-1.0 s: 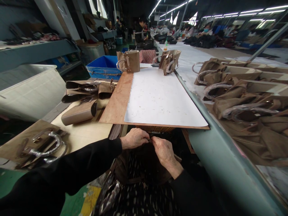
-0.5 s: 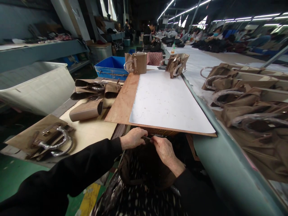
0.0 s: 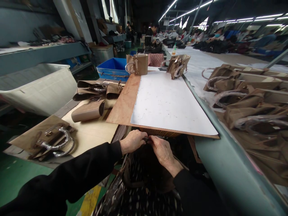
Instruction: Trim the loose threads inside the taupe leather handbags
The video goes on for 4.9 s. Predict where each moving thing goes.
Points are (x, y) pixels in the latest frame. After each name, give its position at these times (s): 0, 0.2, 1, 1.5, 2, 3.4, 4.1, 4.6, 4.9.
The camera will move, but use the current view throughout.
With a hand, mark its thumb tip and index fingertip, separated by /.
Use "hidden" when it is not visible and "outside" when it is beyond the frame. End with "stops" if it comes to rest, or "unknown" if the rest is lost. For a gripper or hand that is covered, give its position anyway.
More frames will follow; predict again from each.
taupe leather handbag: (148, 167) (147, 167) (148, 167) (150, 167) (150, 168) (142, 181) (144, 179) stops
left hand: (144, 141)/(146, 140) (144, 140)/(147, 140) (146, 136)/(146, 139) (139, 142)/(140, 139) (140, 136)/(140, 139) (133, 154)/(136, 150) (139, 148)/(142, 148) (140, 149)/(141, 151) (141, 146)/(140, 147)
right hand: (151, 141)/(148, 140) (151, 141)/(148, 141) (151, 139)/(149, 142) (150, 140)/(152, 143) (146, 136)/(147, 139) (161, 160)/(166, 163) (161, 160)/(166, 165) (160, 159)/(164, 165) (159, 157)/(165, 164)

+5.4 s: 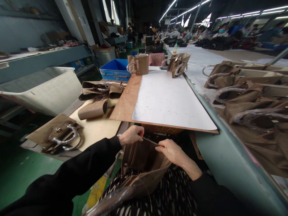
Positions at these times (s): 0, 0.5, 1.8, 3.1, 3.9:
left hand: (141, 140)/(141, 138) (141, 143)/(143, 137) (142, 138)/(142, 142) (135, 145)/(136, 145) (145, 146)/(143, 149)
right hand: (157, 148)/(162, 155) (151, 144)/(153, 148) (148, 142)/(148, 147) (138, 145)/(139, 148) (165, 149)/(168, 157)

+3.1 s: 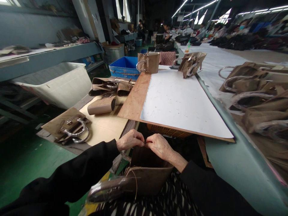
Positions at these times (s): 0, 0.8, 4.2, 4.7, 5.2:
taupe leather handbag: (148, 172) (149, 168) (100, 91) stops
taupe leather handbag: (149, 62) (149, 62) (149, 62) (151, 61) (164, 67)
taupe leather handbag: (192, 65) (192, 65) (192, 65) (192, 62) (195, 59)
left hand: (143, 145)/(143, 146) (153, 147)/(151, 150) (143, 63)/(141, 59) (152, 63)/(149, 64) (170, 64)/(168, 67)
right hand: (146, 146)/(146, 149) (174, 153)/(177, 162) (189, 71)/(194, 70) (187, 66)/(189, 68) (194, 59)/(196, 66)

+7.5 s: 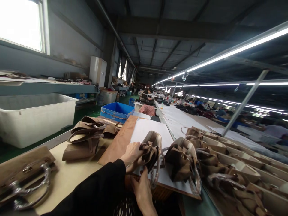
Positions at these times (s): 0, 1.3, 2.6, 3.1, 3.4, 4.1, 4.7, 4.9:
taupe leather handbag: (149, 153) hidden (151, 188) (153, 197) (147, 200) (146, 207) outside outside

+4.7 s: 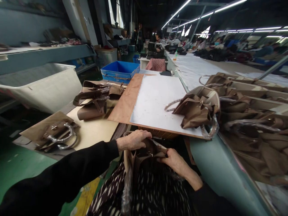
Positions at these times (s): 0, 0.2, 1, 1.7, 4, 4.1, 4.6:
taupe leather handbag: (143, 157) (144, 156) (145, 155) (146, 156) (144, 157) (143, 156) (149, 157)
left hand: (144, 145)/(150, 140) (146, 142)/(153, 139) (152, 140)/(158, 142) (152, 139)/(155, 142) unknown
right hand: (159, 160)/(157, 158) (161, 158)/(159, 148) (163, 147)/(158, 144) (163, 148)/(159, 144) (156, 149)/(156, 150) (157, 148)/(157, 151) (166, 152)/(163, 156)

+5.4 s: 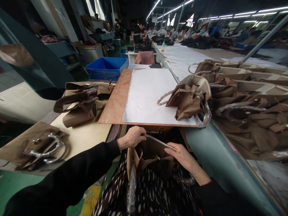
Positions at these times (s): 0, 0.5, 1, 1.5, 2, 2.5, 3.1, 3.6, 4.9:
taupe leather handbag: (148, 157) (146, 155) (146, 155) (144, 154) (144, 155) (144, 153) (143, 153) (144, 153) (145, 156)
left hand: (145, 139)/(144, 139) (142, 136)/(143, 138) (143, 136)/(143, 138) (143, 136)/(143, 138) (144, 136)/(144, 138) (143, 136)/(144, 137) (143, 136)/(143, 137) (143, 135)/(144, 134) (156, 142)/(158, 145)
right hand: (166, 149)/(165, 153) (163, 150)/(163, 142) (162, 143)/(161, 146) (160, 143)/(160, 143) (158, 141)/(158, 143) (156, 138)/(157, 141) (150, 135)/(150, 138) (159, 138)/(160, 141) (162, 145)/(160, 147)

